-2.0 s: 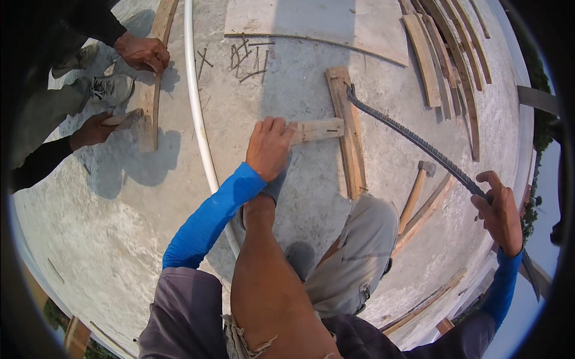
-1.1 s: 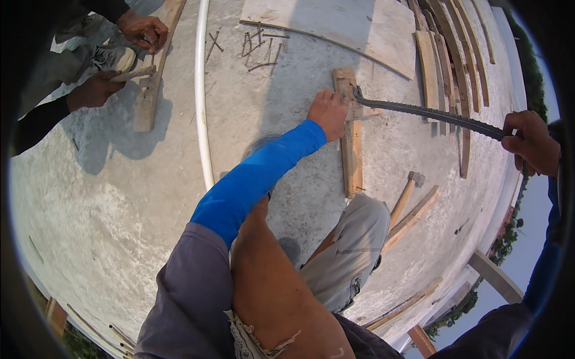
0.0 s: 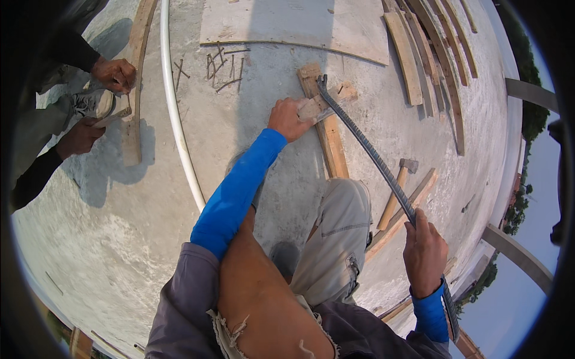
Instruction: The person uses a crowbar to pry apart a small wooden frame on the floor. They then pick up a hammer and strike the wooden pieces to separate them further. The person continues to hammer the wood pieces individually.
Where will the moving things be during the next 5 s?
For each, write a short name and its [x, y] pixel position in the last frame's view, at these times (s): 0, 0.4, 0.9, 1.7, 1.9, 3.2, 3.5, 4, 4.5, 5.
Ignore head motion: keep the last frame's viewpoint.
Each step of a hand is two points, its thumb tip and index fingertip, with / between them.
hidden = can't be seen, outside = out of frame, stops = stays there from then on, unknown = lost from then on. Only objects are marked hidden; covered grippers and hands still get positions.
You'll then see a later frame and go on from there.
ribbed steel crowbar: [385, 171] [435, 137] [421, 73] [399, 153] [379, 153] [349, 175] [365, 178] [370, 187] [390, 211] [419, 212]
short wooden block: [322, 104] [323, 103] [324, 94] [326, 93] [328, 93] [325, 95] [325, 95] [325, 97] [275, 145] [274, 138]
rusty nail: hidden hidden hidden hidden [325, 78] [250, 69] hidden hidden hidden hidden
left hand: [312, 120]/[307, 102] [316, 115]/[319, 96] [320, 106]/[317, 86] [320, 111]/[315, 88] [318, 112]/[315, 89] [256, 73]/[253, 66] [290, 98]/[281, 76] [304, 118]/[303, 92] [242, 154]/[258, 127] [323, 132]/[331, 128]
right hand: [411, 224]/[421, 210] [473, 170]/[477, 168] [493, 82]/[501, 89] [436, 213]/[440, 199] [409, 218]/[414, 203] [364, 248]/[367, 235] [365, 245]/[369, 236] [368, 247]/[373, 239] [392, 261]/[397, 256] [433, 246]/[437, 239]

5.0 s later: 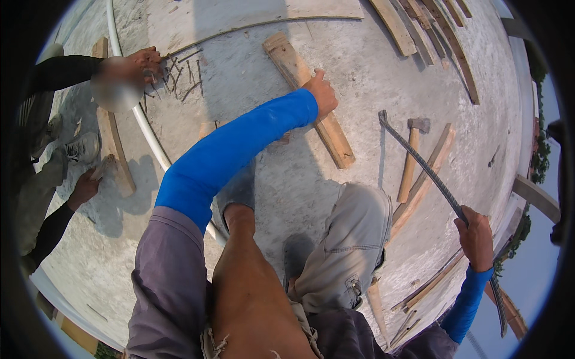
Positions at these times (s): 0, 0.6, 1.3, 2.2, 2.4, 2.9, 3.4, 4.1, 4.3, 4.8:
ribbed steel crowbar: [438, 181] [436, 172] [439, 168] [451, 104] [447, 109] [405, 122] [422, 80] [380, 1] [395, 18] [425, 107]
short wooden block: [254, 133] [254, 133] [254, 133] [281, 76] [286, 82] [283, 84] [294, 76] [295, 76] [296, 77] [301, 75]
longer wooden plank: [311, 99] [383, 52] [314, 114] stops
left hand: [310, 109]/[319, 102] [359, 73]/[344, 44] [331, 140]/[312, 127] [285, 79]/[286, 54] [294, 85]/[295, 59] [268, 108]/[254, 83] [288, 94]/[274, 72] [285, 94]/[274, 72] [287, 94]/[274, 74] [300, 91]/[277, 84]
right hand: [459, 221]/[463, 211] [465, 216]/[470, 203] [468, 212]/[473, 197] [523, 197]/[527, 173] [522, 195]/[525, 171] [491, 191]/[490, 166] [519, 118]/[518, 122] unknown

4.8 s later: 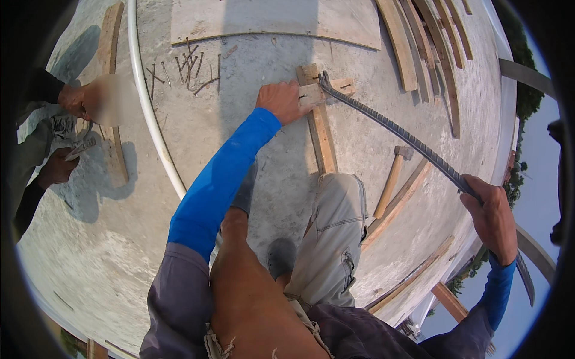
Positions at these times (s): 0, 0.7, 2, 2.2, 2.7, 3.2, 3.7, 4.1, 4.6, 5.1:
ribbed steel crowbar: [424, 151] [347, 162] [409, 203] [425, 204] [424, 202] [426, 211] [431, 207] [429, 198] [429, 190] [429, 188]
short wooden block: [316, 93] [313, 94] [300, 87] [245, 86] [246, 100] stops
longer wooden plank: [319, 126] [319, 126] [319, 126] [319, 126] [320, 133] [314, 127] [302, 110] [318, 117] [312, 130] [314, 128]
left hand: [312, 108]/[290, 96] [310, 77]/[316, 63] [288, 117]/[271, 95] [247, 118]/[228, 101] [307, 136]/[329, 127] [317, 134]/[328, 132] [305, 114]/[316, 109] [320, 122]/[332, 118] [317, 138]/[326, 133] [307, 128]/[322, 113]
right hand: [467, 198]/[468, 181] [360, 221]/[365, 208] [431, 241]/[434, 230] [442, 229]/[446, 218] [442, 228]/[447, 218] [436, 231]/[441, 230] [442, 227]/[445, 225] [447, 223]/[450, 220] [453, 216]/[457, 213] [454, 214]/[457, 208]

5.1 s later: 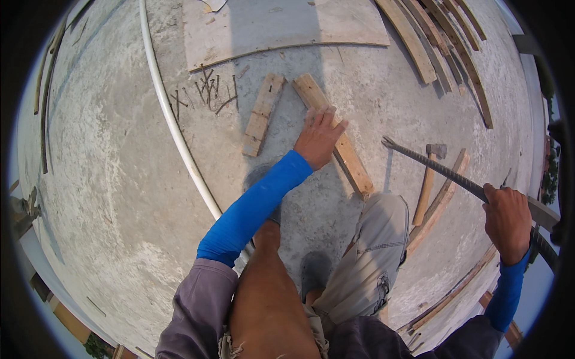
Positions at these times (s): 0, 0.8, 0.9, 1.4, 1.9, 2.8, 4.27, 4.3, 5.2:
ribbed steel crowbar: [461, 180] [459, 180] [459, 180] [460, 183] [461, 183] [458, 185] [450, 177] [449, 173] [420, 83]
short wooden block: [263, 114] [271, 120] [277, 118] [286, 106] [325, 137] stops
longer wooden plank: [335, 135] [335, 136] [335, 136] [335, 136] [337, 136] [311, 83] [346, 110] [347, 111] [353, 107]
left hand: [329, 135]/[340, 118] [258, 122]/[276, 108] [266, 118]/[285, 110] [276, 99]/[293, 92] [295, 91]/[317, 83] [266, 112]/[261, 84] [322, 147]/[294, 106] [323, 147]/[296, 105] [336, 150]/[297, 107]
right hand: [491, 207]/[493, 199] [491, 206]/[494, 199] [491, 207]/[494, 200] [490, 211]/[493, 201] [490, 207]/[492, 201] [489, 213]/[490, 196] [500, 242]/[503, 214] [502, 240]/[504, 213] [509, 52]/[516, 64]

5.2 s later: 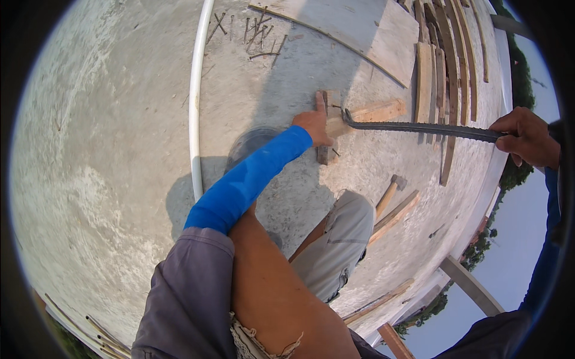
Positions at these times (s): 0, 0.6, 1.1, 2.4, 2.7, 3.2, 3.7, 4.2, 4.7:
ribbed steel crowbar: [440, 129] [431, 140] [412, 188] [392, 206] [390, 206] [386, 205] [349, 210] [338, 204] [347, 204]
short wooden block: [327, 127] [327, 127] [327, 127] [327, 127] [316, 126] [311, 126] [310, 123] stops
longer wooden plank: [357, 117] [359, 117] [357, 116] [368, 124] [352, 114] stops
left hand: [331, 144]/[314, 93] [329, 146]/[311, 96] [328, 145]/[312, 97] [342, 125]/[352, 88] [343, 83]/[336, 73] [339, 90]/[330, 86] [337, 92]/[329, 87] [340, 92]/[329, 87] [343, 89]/[330, 83]
right hand: [503, 142]/[504, 150] [491, 165]/[486, 161] [439, 236]/[445, 214] [407, 259]/[417, 237] [408, 258]/[418, 233] [406, 254]/[415, 237] [372, 261]/[380, 243] [353, 249]/[363, 234] [364, 243]/[369, 231]

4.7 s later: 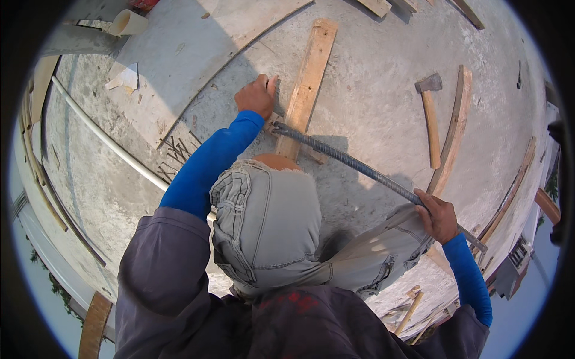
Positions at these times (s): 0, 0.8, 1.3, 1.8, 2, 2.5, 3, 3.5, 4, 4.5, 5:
ribbed steel crowbar: [377, 177] [366, 150] [379, 148] [383, 150] [386, 149] [411, 136] [419, 183] [433, 200] [421, 174] [382, 159] [415, 166]
longer wooden plank: [306, 90] [306, 90] [306, 90] [306, 90] [306, 90] [339, 118] [349, 125] stops
rusty nail: hidden [268, 111] [263, 96] hidden hidden hidden hidden hidden hidden hidden hidden
left hand: [275, 79]/[264, 87] [266, 80]/[265, 82] [248, 113]/[254, 102] [180, 159]/[167, 155] [263, 150]/[239, 134] [313, 183]/[295, 158] [322, 179]/[310, 156] [327, 182]/[314, 153] [331, 182]/[316, 152] stops
right hand: [418, 207]/[418, 189] [404, 179]/[403, 168] [418, 178]/[419, 167] [422, 187]/[426, 179] [422, 186]/[427, 180] [445, 205]/[448, 201] [460, 234]/[467, 234] [480, 241]/[493, 253] [501, 190]/[529, 201] [486, 187]/[512, 204] [507, 193]/[527, 206]

